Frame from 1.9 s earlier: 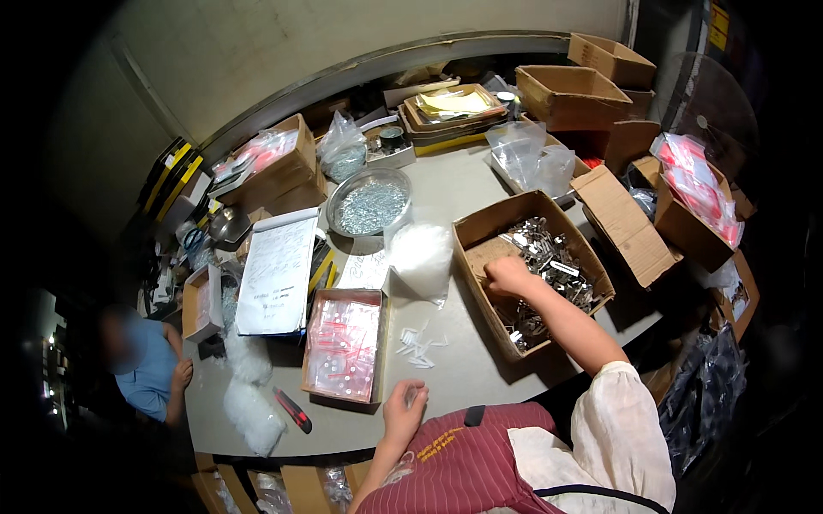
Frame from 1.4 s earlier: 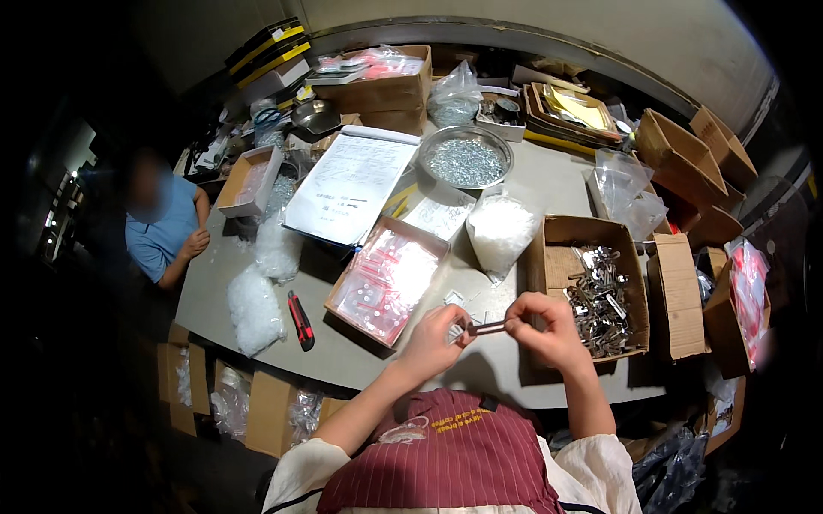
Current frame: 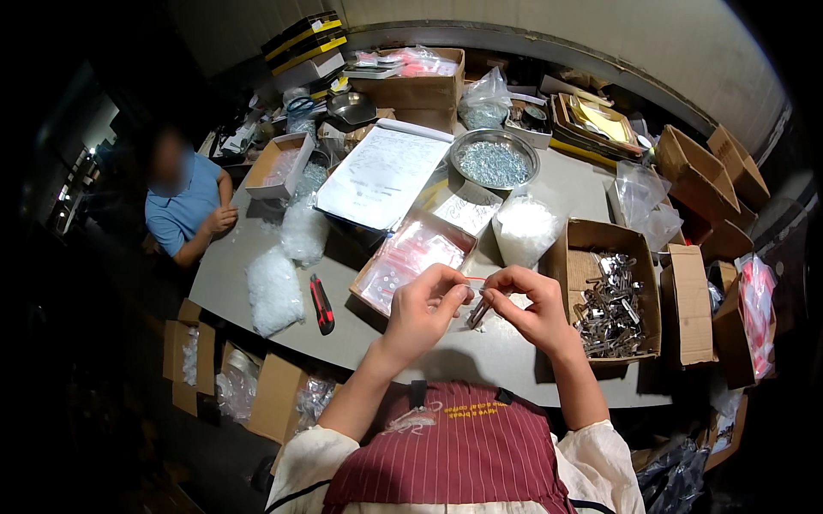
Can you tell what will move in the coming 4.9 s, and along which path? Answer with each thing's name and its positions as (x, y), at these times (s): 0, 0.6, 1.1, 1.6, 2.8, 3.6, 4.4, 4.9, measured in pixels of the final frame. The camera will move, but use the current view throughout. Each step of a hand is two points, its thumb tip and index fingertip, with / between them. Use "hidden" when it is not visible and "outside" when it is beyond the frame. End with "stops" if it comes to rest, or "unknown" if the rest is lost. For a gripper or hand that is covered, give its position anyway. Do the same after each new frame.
small clear zip bag: (471, 302) (462, 318) (428, 313) (343, 306) hidden hidden hidden hidden
slotted metal bracket: (477, 312) (466, 327) (439, 317) (359, 315) hidden hidden hidden hidden
small clear zip bag: hidden hidden hidden hidden (392, 283) (377, 357) (377, 360) (404, 363)
left hand: (461, 287)/(464, 283) (455, 300)/(452, 300) (413, 295)/(416, 299) (312, 302)/(324, 297) (342, 325)/(341, 312) (362, 352)/(363, 344) (388, 359)/(375, 358) (411, 371)/(397, 349)
right hand: (491, 293)/(494, 289) (474, 306)/(479, 301) (460, 305)/(462, 301) (429, 270)/(435, 262) (410, 277)/(398, 270) (389, 360)/(388, 359) (403, 369)/(385, 347) (438, 388)/(411, 369)

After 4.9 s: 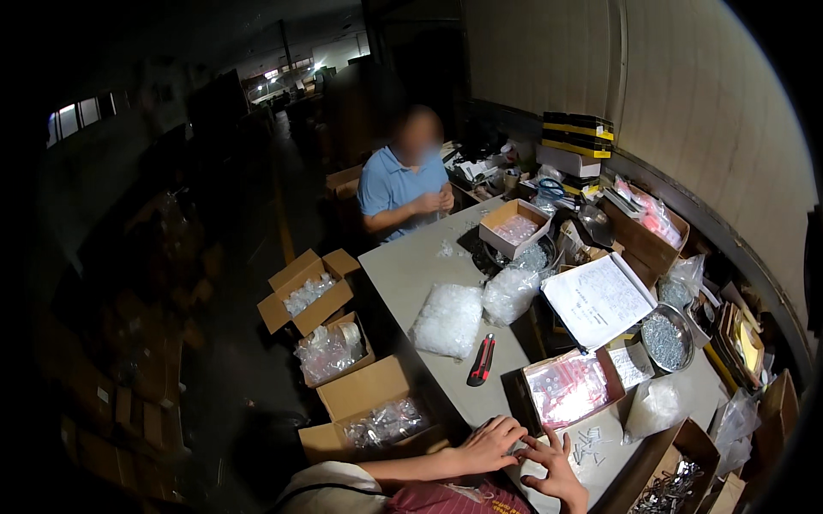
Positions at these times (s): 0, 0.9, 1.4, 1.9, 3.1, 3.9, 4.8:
small clear zip bag: (518, 448) hidden hidden (561, 460) (552, 456) stops
left hand: (517, 458)/(524, 435) (541, 471)/(542, 460) (573, 474)/(574, 465) (569, 468)/(570, 459) (563, 465)/(561, 459) stops
right hand: (524, 482)/(518, 456) (582, 472)/(621, 449) (593, 448)/(601, 442) (610, 455)/(612, 449) (671, 474)/(676, 470) (653, 467)/(660, 467) (671, 460)/(677, 455)

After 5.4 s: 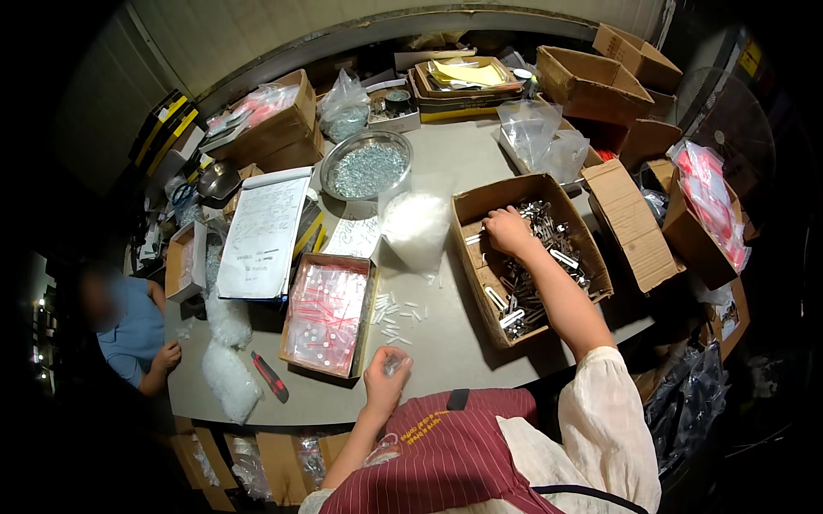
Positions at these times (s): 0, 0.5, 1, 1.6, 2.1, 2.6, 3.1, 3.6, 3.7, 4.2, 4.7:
small clear zip bag: (391, 365) (387, 369) (394, 363) (387, 370) (388, 367) (419, 337) (418, 339) (394, 346) (392, 327) (381, 337) (372, 366)
slotted metal bracket: (473, 238) (473, 238) (473, 238) (473, 238) (472, 242) (424, 309) (383, 362) (356, 373) (360, 361) (340, 389) (329, 407)
left hand: (409, 361)/(402, 358) (403, 365)/(396, 362) (411, 357)/(404, 354) (406, 364)/(398, 361) (404, 360)/(397, 355) (434, 339)/(423, 334) (424, 342)/(418, 329) (414, 350)/(419, 334) (405, 344)/(413, 325) (358, 316)/(362, 316) (353, 350)/(351, 348)
right hand: (492, 238)/(491, 231) (519, 306)/(517, 305) (485, 214)/(496, 210) (466, 235)/(463, 228) (475, 250)/(475, 242) (477, 306)/(465, 294) (429, 343)/(417, 317) (404, 343)/(393, 331) (402, 314)/(400, 304) (394, 315)/(394, 307) (370, 351)/(372, 342)

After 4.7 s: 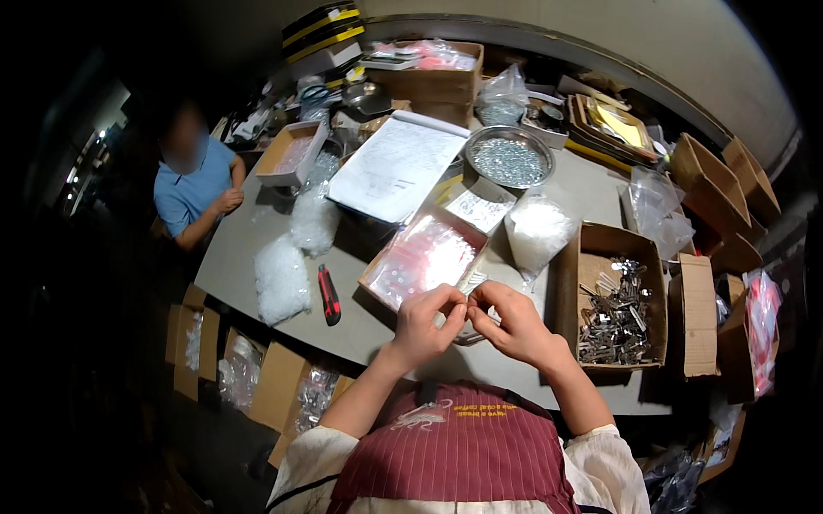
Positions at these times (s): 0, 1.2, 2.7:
left hand: (460, 304)/(459, 302) (344, 301)/(342, 290) (461, 334)/(442, 326)
right hand: (473, 312)/(478, 306) (452, 243)/(448, 233) (482, 325)/(489, 320)

